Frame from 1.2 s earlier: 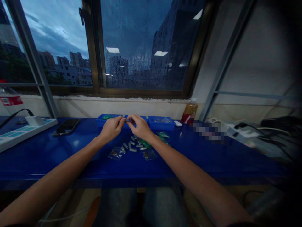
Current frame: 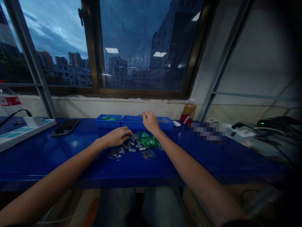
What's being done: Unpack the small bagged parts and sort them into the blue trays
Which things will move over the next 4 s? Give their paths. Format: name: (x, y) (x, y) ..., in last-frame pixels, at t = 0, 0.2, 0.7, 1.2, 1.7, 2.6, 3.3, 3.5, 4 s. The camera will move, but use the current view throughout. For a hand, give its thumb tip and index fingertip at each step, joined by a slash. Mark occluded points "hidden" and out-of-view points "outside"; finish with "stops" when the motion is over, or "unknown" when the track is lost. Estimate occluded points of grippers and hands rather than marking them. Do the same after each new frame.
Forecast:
small silver metal cylinder: (132, 138) (130, 139) (125, 130) (126, 127) (126, 124) (126, 123) (126, 123) (128, 122) (125, 123)
left hand: (129, 137)/(133, 137) (128, 140)/(130, 139) (124, 131)/(124, 132) (125, 125)/(125, 129) (125, 125)/(125, 127) (126, 124)/(126, 125) (125, 123)/(125, 125) (126, 125)/(127, 122) (124, 121)/(122, 128)
right hand: (142, 112)/(142, 118) (144, 114)/(144, 119) (127, 129)/(127, 126) (127, 127)/(128, 127) (127, 127)/(126, 123) (128, 124)/(128, 125) (128, 123)/(128, 126) (128, 122)/(129, 128) (127, 124)/(126, 124)

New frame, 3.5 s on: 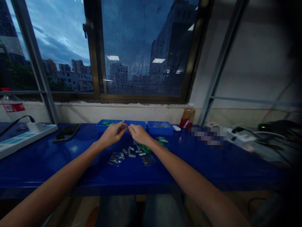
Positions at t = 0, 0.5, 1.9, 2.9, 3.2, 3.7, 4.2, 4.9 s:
small silver metal cylinder: (125, 151) (125, 151) (125, 151) (124, 132) (125, 131) (125, 127) stops
left hand: (126, 130)/(127, 127) (124, 126)/(122, 133) (125, 127)/(124, 133) (122, 133)/(124, 132) (124, 129)/(125, 128) (125, 128)/(125, 131) (125, 130)/(127, 127) (125, 127)/(125, 126)
right hand: (128, 127)/(129, 133) (127, 129)/(126, 129) (128, 127)/(127, 125) (125, 135)/(124, 131) (127, 133)/(126, 130) (126, 131)/(126, 127) (127, 128)/(128, 131) (128, 127)/(128, 130)

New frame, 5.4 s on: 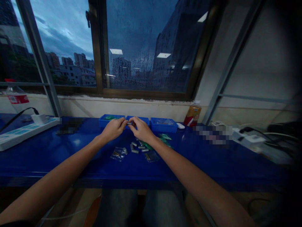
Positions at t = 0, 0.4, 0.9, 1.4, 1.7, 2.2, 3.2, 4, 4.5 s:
small silver metal cylinder: (134, 144) (134, 144) (134, 144) (134, 144) (134, 144) (134, 144) (134, 144) (134, 141) (129, 127)
left hand: (127, 121)/(126, 127) (129, 124)/(130, 121) (128, 124)/(129, 123) (128, 123)/(127, 127) (128, 124)/(129, 122) (129, 124)/(130, 121) (130, 125)/(129, 126) (132, 141)/(133, 139) (127, 127)/(127, 129)
right hand: (129, 126)/(129, 123) (132, 121)/(132, 127) (131, 123)/(131, 126) (130, 125)/(130, 125) (132, 122)/(132, 126) (132, 121)/(132, 127) (133, 121)/(132, 123) (139, 121)/(141, 123) (131, 130)/(130, 127)

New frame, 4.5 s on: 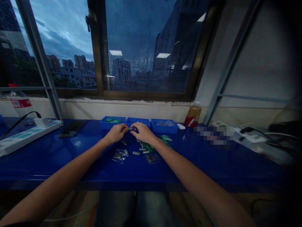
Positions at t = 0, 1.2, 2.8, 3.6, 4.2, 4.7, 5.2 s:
left hand: (128, 128)/(128, 130) (130, 127)/(131, 125) (136, 136)/(143, 126) (131, 125)/(131, 126) (131, 126)/(132, 124) (130, 126)/(130, 129) (129, 125)/(130, 124)
right hand: (132, 132)/(131, 129) (132, 126)/(132, 128) (134, 124)/(134, 128) (133, 125)/(134, 129) (134, 124)/(134, 128) (132, 127)/(132, 127) (131, 128)/(131, 124)

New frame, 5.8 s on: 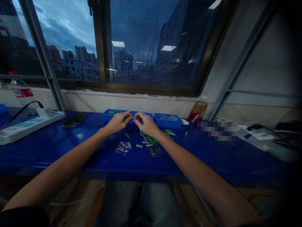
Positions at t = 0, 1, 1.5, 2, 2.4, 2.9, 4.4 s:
small silver metal cylinder: (127, 135) (132, 121) (133, 119) stops

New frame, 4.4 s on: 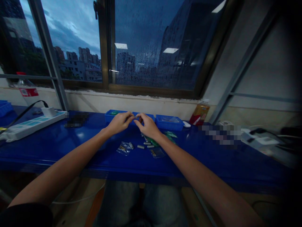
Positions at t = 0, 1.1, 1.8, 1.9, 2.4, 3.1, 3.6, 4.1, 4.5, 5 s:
small silver metal cylinder: (131, 145) (131, 145) (131, 145) (131, 145) (131, 145) (136, 136) (135, 122) (136, 119) stops
clear plastic bag of small parts: (124, 149) (127, 119) (134, 119) (133, 120) (138, 120) (162, 118) (167, 119) stops
left hand: (134, 118)/(134, 119) (129, 116)/(127, 117) (134, 115)/(134, 121) (133, 115)/(133, 120) (136, 122)/(137, 122) (135, 136)/(136, 136) (134, 122)/(134, 125) (135, 122)/(136, 118) (134, 118)/(132, 123) (136, 120)/(135, 122)
right hand: (136, 120)/(136, 118) (144, 114)/(145, 119) (138, 119)/(136, 120) (138, 121)/(135, 121) (138, 116)/(136, 121) (164, 111)/(164, 113) (136, 126)/(134, 121) (138, 120)/(138, 123) (137, 123)/(136, 119) (137, 120)/(137, 122)

